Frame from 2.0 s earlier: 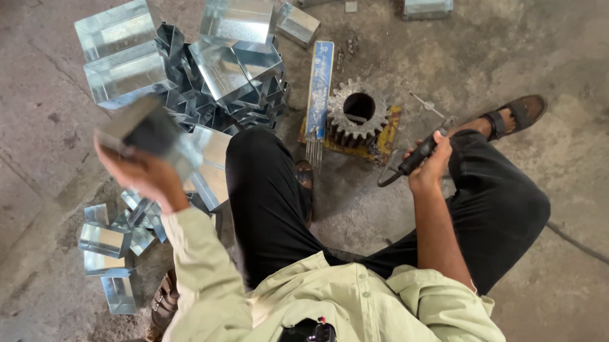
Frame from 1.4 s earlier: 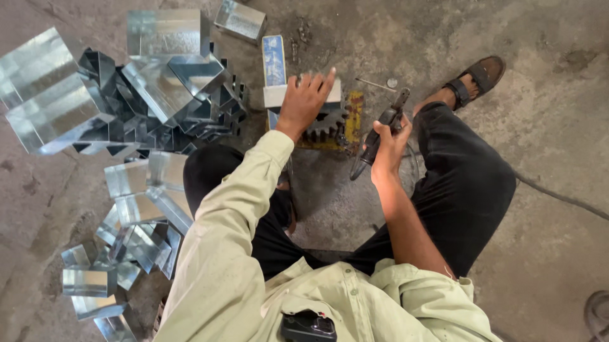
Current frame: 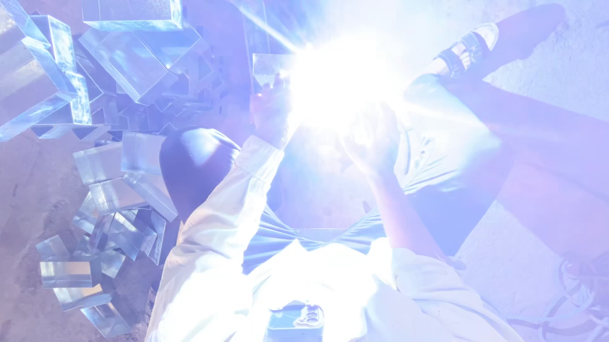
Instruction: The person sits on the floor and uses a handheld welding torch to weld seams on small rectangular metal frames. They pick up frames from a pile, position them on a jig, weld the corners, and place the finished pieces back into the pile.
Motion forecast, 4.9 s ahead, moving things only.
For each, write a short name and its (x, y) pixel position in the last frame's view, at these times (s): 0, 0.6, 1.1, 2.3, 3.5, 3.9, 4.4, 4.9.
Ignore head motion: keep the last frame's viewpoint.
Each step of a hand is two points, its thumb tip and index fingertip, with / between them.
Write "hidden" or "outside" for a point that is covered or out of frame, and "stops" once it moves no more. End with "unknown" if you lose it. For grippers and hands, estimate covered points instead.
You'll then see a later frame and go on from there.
black welding electrode holder: hidden (368, 114) (366, 115) (388, 104) (379, 103) (371, 106) stops
rectangular sheet-metal frame: (290, 71) (298, 81) (298, 82) (294, 85) (300, 87) stops
left hand: (295, 103)/(286, 81) (270, 75)/(259, 62) (271, 76)/(259, 62) (315, 110)/(303, 115) (298, 73)/(298, 63) (301, 90)/(305, 90) (303, 89)/(306, 89) (304, 96)/(306, 88)
right hand: (347, 129)/(378, 99) (349, 132)/(377, 101) (348, 133)/(374, 101) (365, 120)/(401, 93) (352, 122)/(392, 93) (347, 123)/(379, 93) stops

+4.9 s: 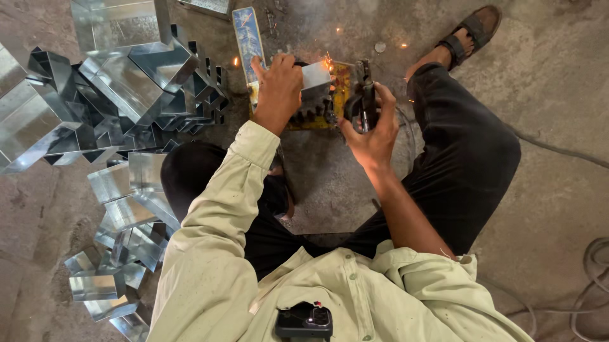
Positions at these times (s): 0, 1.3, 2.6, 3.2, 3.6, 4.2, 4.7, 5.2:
black welding electrode holder: (365, 97) (376, 95) (363, 97) (360, 99) (366, 103) (382, 96) (377, 96) (377, 97)
rectangular sheet-metal frame: (290, 84) (283, 65) (284, 71) (284, 71) (283, 73) (284, 69) (286, 79) (292, 74)
left hand: (296, 90)/(297, 82) (293, 81)/(297, 74) (293, 92)/(291, 74) (297, 98)/(290, 70) (301, 99)/(295, 77) (294, 74)/(279, 64) (277, 89)/(298, 67) (289, 79)/(288, 54)
right hand: (342, 115)/(374, 84) (348, 111)/(389, 83) (340, 118)/(370, 83) (339, 118)/(361, 84) (341, 121)/(366, 86) (356, 112)/(394, 83) (352, 115)/(388, 84) (352, 116)/(388, 85)

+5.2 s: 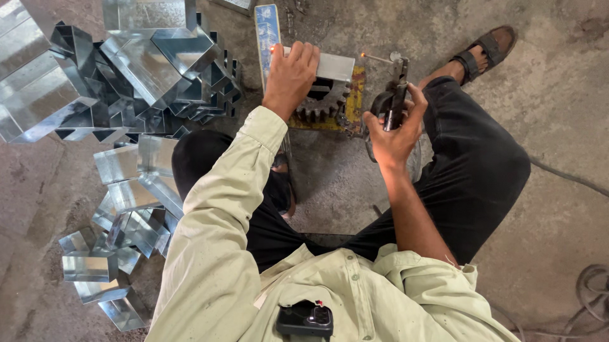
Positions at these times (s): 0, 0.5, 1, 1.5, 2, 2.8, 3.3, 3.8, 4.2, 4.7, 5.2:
black welding electrode holder: (396, 97) (389, 97) (388, 99) (386, 100) (391, 112) (392, 101) (384, 98) (395, 117) (402, 92) (374, 118) (367, 123)
left hand: (309, 72)/(310, 47) (308, 71)/(318, 42) (278, 14)/outside (279, 15)/outside (297, 34)/(298, 23) (308, 62)/(322, 48) (306, 65)/(322, 42) (311, 64)/(323, 30) (321, 58)/(321, 27) (305, 52)/(301, 30) (304, 51)/(300, 32)
right hand: (369, 113)/(409, 85) (362, 115)/(401, 85) (361, 115)/(397, 87) (363, 115)/(397, 87) (387, 109)/(411, 93) (368, 105)/(400, 79) (370, 115)/(400, 82) (395, 108)/(409, 90) (377, 109)/(415, 82) (364, 130)/(381, 106) (357, 136)/(374, 110)

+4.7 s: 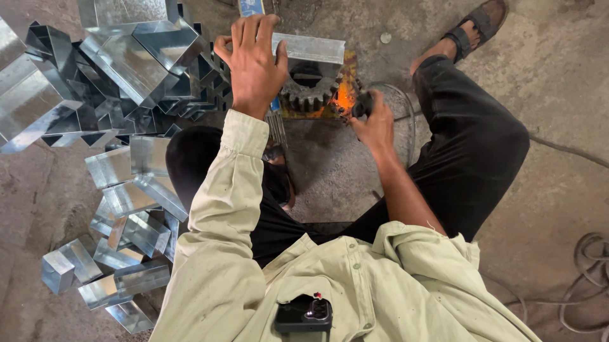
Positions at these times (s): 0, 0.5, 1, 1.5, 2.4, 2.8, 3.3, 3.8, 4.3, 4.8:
black welding electrode holder: (363, 105) (356, 110) (367, 131) (383, 87) (386, 87) (385, 88) (385, 85) (392, 85) (384, 88) (384, 87)
left hand: (283, 42)/(275, 18) (282, 40)/(275, 21) (285, 47)/(281, 24) (287, 46)/(281, 25) (289, 44)/(284, 27) stops
right hand: (353, 117)/(369, 91) (347, 125)/(363, 95) (357, 116)/(372, 112) (368, 98)/(394, 80) (365, 102)/(394, 78) (365, 103)/(393, 78) (366, 104)/(387, 77) (371, 100)/(405, 76) (364, 103)/(393, 79) (365, 106)/(389, 79)

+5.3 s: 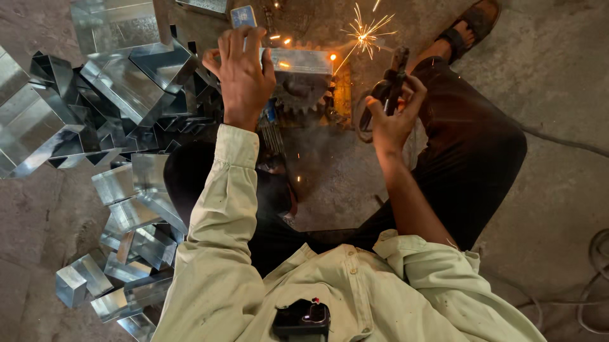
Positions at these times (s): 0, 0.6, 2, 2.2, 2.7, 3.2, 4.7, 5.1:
black welding electrode holder: (393, 85) (391, 80) (405, 103) (388, 106) (399, 112) (380, 125) (364, 137) (364, 140)
rectangular sheet-metal frame: (296, 63) (288, 63) (192, 119) (119, 213) (154, 261) (74, 252) (160, 235) (170, 237)
left hand: (267, 52)/(263, 34) (300, 95)/(298, 42) (172, 178)/(153, 167) (103, 250)/(88, 241) (147, 286)/(140, 279) (62, 299)/(45, 292) (145, 284)/(132, 280) (150, 295)/(125, 288)
right hand: (370, 98)/(404, 76) (369, 91)/(401, 73) (389, 87)/(407, 80) (385, 91)/(423, 77) (391, 99)/(417, 90) (392, 102)/(379, 107) (349, 119)/(356, 125) (349, 125)/(356, 130)

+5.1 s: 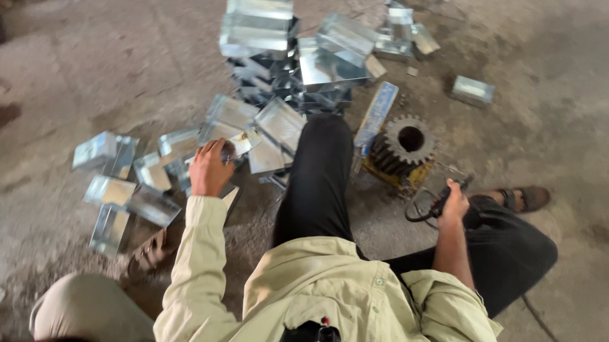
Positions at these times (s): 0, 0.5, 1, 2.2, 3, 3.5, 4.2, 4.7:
black welding electrode holder: (449, 198) (457, 194) (465, 188) (457, 194) (494, 187) (484, 167) (481, 159) (485, 160)
rectangular sheet-metal frame: (226, 149) (336, 96) (405, 48) (402, 80) stops
rectangular sheet-metal frame: (281, 123) (281, 123) (281, 123) (265, 127) (426, 114) (436, 120) (444, 114) (439, 115)
left hand: (229, 162)/(224, 139) (352, 105)/(368, 78) (422, 52)/(452, 21) (251, 121)/(249, 122) (422, 112)/(432, 110) (422, 130)/(441, 119) (423, 111)/(427, 99) (420, 78)/(428, 54)
right hand: (451, 179)/(447, 188) (460, 178)/(456, 186) (465, 174)/(466, 180) (464, 179)/(460, 186) (487, 179)/(494, 181) (461, 166)/(493, 167) (453, 161)/(496, 154) (457, 161)/(499, 157)

